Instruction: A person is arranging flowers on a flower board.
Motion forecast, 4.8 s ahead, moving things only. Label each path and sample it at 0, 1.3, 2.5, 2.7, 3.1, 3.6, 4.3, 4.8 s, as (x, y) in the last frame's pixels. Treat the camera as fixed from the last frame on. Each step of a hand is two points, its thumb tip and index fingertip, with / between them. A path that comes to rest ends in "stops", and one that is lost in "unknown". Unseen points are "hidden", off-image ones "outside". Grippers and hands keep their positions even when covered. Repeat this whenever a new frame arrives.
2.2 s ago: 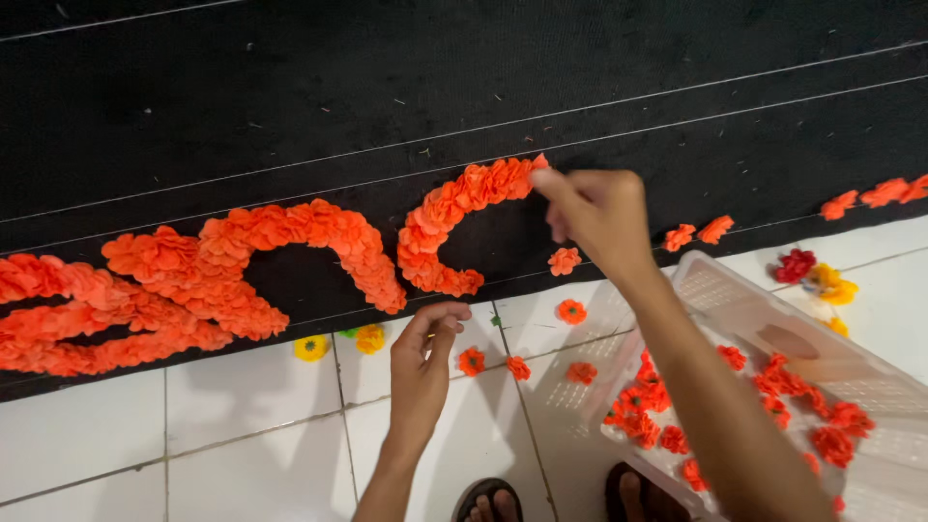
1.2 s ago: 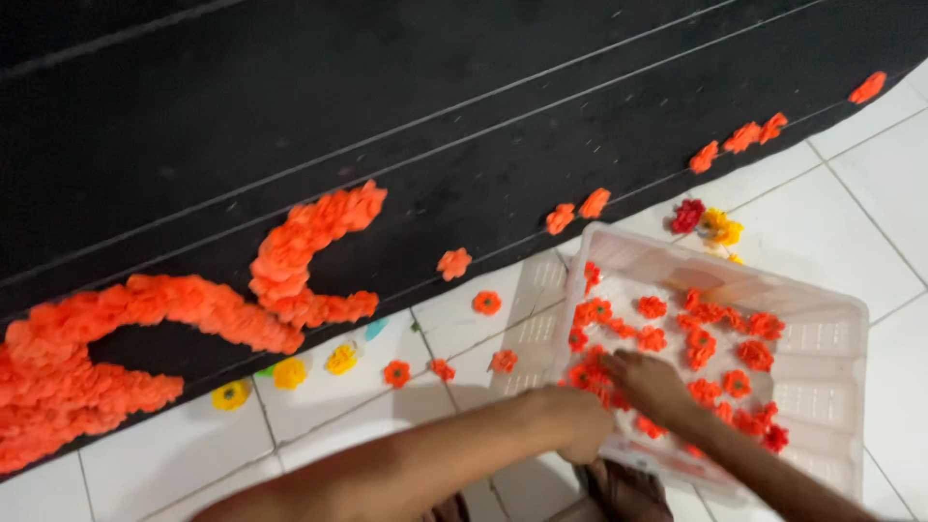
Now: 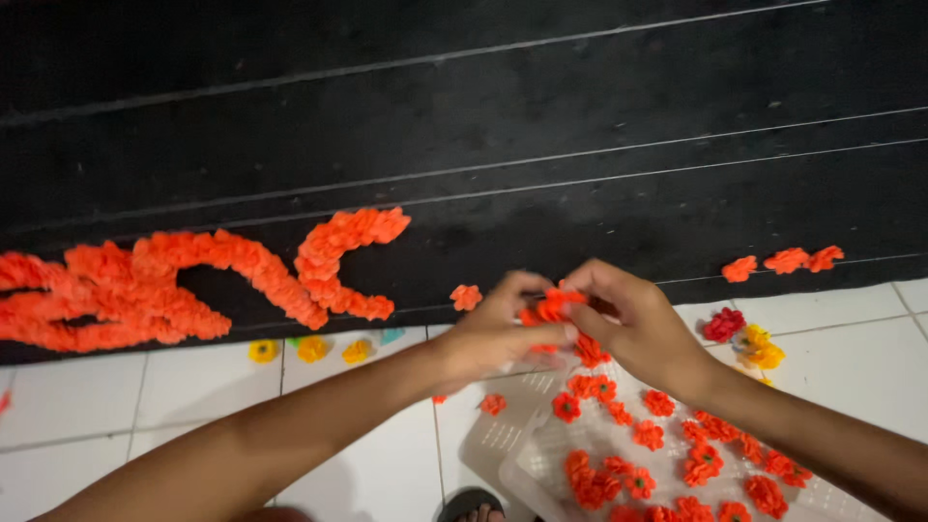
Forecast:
orange fabric flower: (496, 348) (496, 348) (496, 348) (496, 348) (483, 369) (469, 353) (462, 311) (480, 310)
orange fabric flower: (400, 379) (400, 379) (400, 379) (406, 377) (422, 372) (445, 365) (449, 343) (459, 348)
orange fabric flower: (439, 399) (439, 399) (439, 399) (439, 399) hidden hidden hidden (442, 368)
small bunch of orange flowers: (554, 309) (474, 349) (469, 280) (472, 288) stops
left hand: (577, 342)/(555, 296) (469, 361)/(481, 364) (459, 347)/(467, 307) (438, 362)/(430, 335) (475, 393)/(477, 362) (469, 371)/(466, 355) (461, 337)/(462, 321) (455, 357)/(453, 350)
right hand: (565, 320)/(556, 307) (473, 288)/(479, 290) (477, 283)/(483, 288) (489, 319)/(504, 336) (478, 380)/(479, 375) (468, 367)/(478, 367) (465, 331)/(469, 317) (486, 316)/(492, 314)

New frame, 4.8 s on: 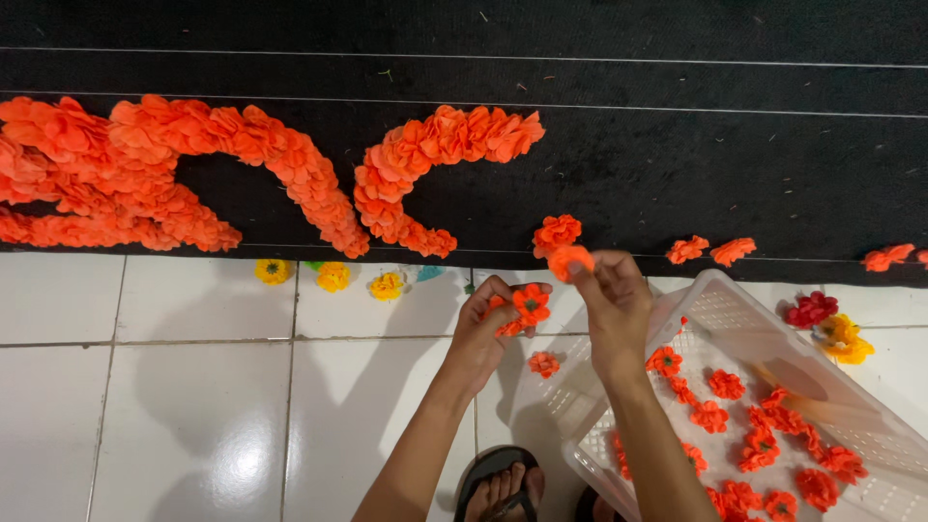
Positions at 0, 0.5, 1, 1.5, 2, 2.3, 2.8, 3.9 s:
orange fabric flower: (570, 262) (561, 240) (566, 227) hidden hidden hidden hidden hidden
orange fabric flower: (529, 303) (523, 296) (525, 279) (516, 273) (525, 280) (536, 295) (526, 277) (580, 193)
orange fabric flower: (510, 326) (501, 319) (506, 304) (519, 306) (534, 308) (570, 262) (574, 206) hidden
left hand: (528, 316)/(524, 306) (511, 307)/(521, 276) (510, 286)/(514, 269) (525, 284)/(535, 261) (543, 294)/(554, 305) (550, 318)/(561, 304) (523, 289)/(543, 272) (554, 284)/(566, 235)
right hand: (576, 271)/(582, 269) (562, 252)/(571, 244) (545, 294)/(555, 268) (572, 231)/(577, 230) (545, 269)/(566, 244) (576, 263)/(578, 257) (576, 212)/(583, 214) (578, 200)/(585, 198)

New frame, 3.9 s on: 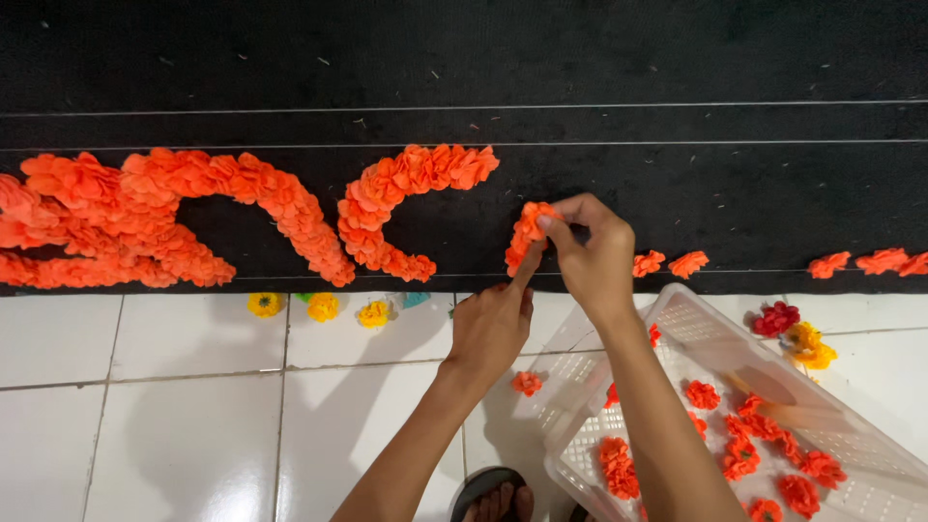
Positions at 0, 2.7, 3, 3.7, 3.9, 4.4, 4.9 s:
handful of orange flowers: hidden hidden (706, 376) (478, 302) (503, 300) (497, 294) (486, 302)

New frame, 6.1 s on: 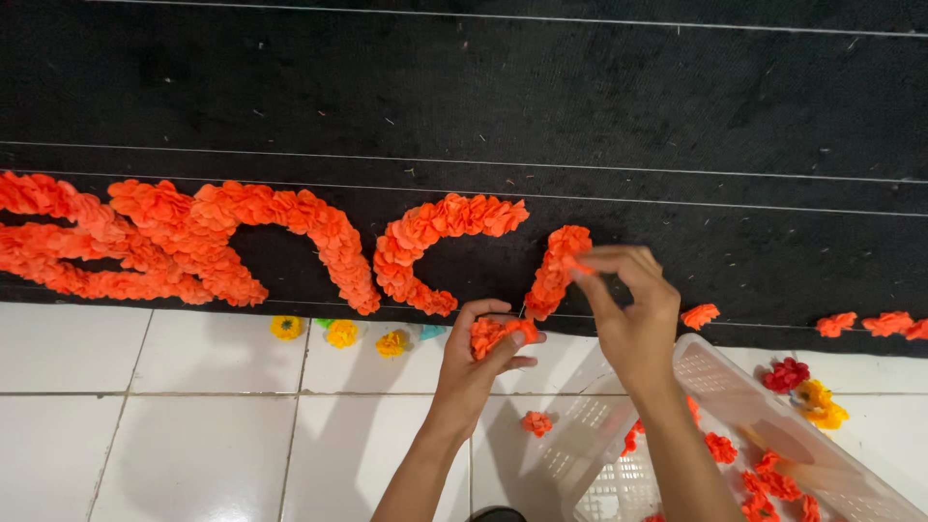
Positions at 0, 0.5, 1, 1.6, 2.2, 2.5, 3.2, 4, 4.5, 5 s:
handful of orange flowers: (500, 335) (505, 337) (491, 347) (493, 336) (476, 325) (490, 315) (573, 270) (584, 192) hidden hidden
left hand: (520, 340)/(509, 320) (523, 340)/(517, 332) (496, 330)/(506, 321) (507, 343)/(517, 329) (498, 322)/(487, 302) (497, 323)/(503, 316) (566, 299)/(563, 236) (570, 338)/(587, 260) outside/(709, 484) outside
right hand: (578, 276)/(578, 277) (581, 233)/(595, 244) (575, 289)/(576, 286) (585, 226)/(602, 246) (583, 271)/(583, 271) (589, 234)/(592, 238) (570, 280)/(577, 274) (609, 223)/(638, 239) outside/(745, 490) outside

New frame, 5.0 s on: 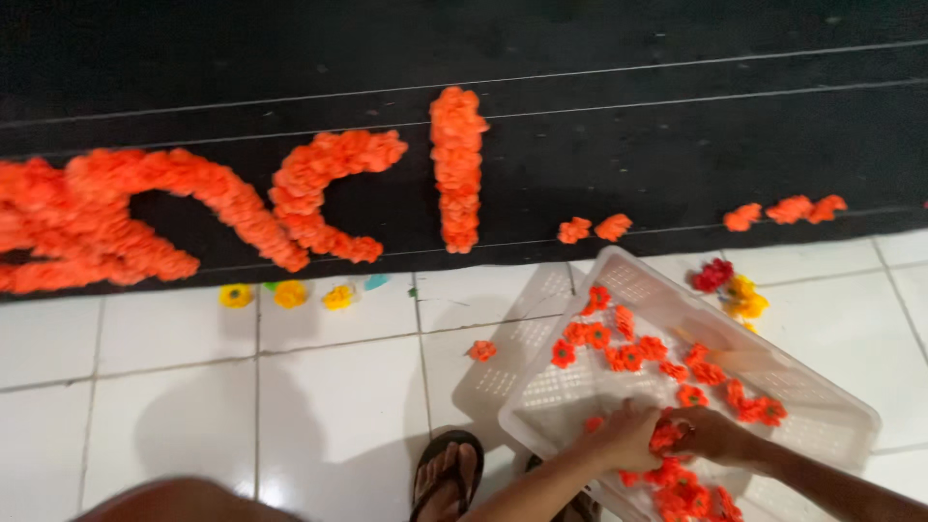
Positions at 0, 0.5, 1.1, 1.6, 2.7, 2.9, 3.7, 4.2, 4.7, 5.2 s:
large handful of orange flowers: (666, 434) (663, 372) (670, 346) (593, 300) (436, 224) (435, 224) (430, 229) (466, 181) (471, 189) (460, 201)
orange fabric flower: hidden hidden hidden (652, 227) (461, 84) (454, 85) (451, 89) hidden hidden hidden
orange fabric flower: hidden hidden hidden hidden hidden hidden (496, 132) (457, 76) (449, 91) (443, 71)
left hand: (682, 476)/(666, 435) (682, 385)/(678, 365) (672, 361)/(663, 336) (596, 299)/(603, 273) (427, 229)/(420, 207) (430, 228)/(421, 208) (430, 219)/(422, 185) (465, 212)/(467, 119) (468, 214)/(474, 137) (464, 197)/(448, 109)
right hand: (647, 457)/(639, 439) (670, 398)/(666, 375) (672, 339)/(662, 328) (661, 248)/(665, 226) (466, 93)/(479, 90) (460, 103)/(479, 116) (501, 146)/(506, 136) (477, 92)/(473, 82) (469, 117)/(463, 110) (456, 100)/(478, 103)

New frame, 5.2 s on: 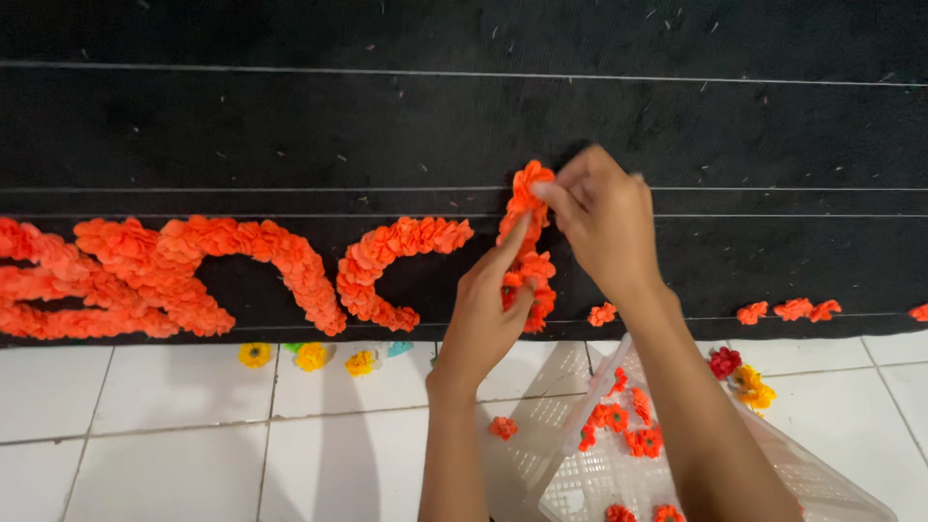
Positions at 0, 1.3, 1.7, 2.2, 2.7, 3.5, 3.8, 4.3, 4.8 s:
large handful of orange flowers: (531, 289) (502, 289) (506, 272) (466, 289) (471, 284) (470, 255) (477, 261) (504, 269) (500, 255)
orange fabric flower: hidden hidden (540, 247) (547, 288) (547, 182) (544, 157) hidden hidden hidden
orange fabric flower: hidden hidden hidden hidden hidden (557, 184) (548, 163) (548, 141) (548, 141)
orange fabric flower: hidden hidden hidden hidden hidden hidden (531, 320) (505, 375) (505, 375)
left hand: (534, 285)/(529, 210) (509, 276)/(489, 234) (541, 283)/(511, 246) (510, 286)/(503, 279) (510, 282)/(499, 286) (490, 258)/(485, 238) (485, 261)/(499, 241) (523, 285)/(519, 232) (505, 263)/(514, 252)
right hand: (535, 203)/(553, 208) (540, 232)/(543, 233) (537, 255)/(536, 243) (551, 283)/(548, 277) (547, 189)/(555, 179) (550, 196)/(557, 188) (547, 171)/(556, 165) (502, 277)/(504, 277) (583, 191)/(574, 206)

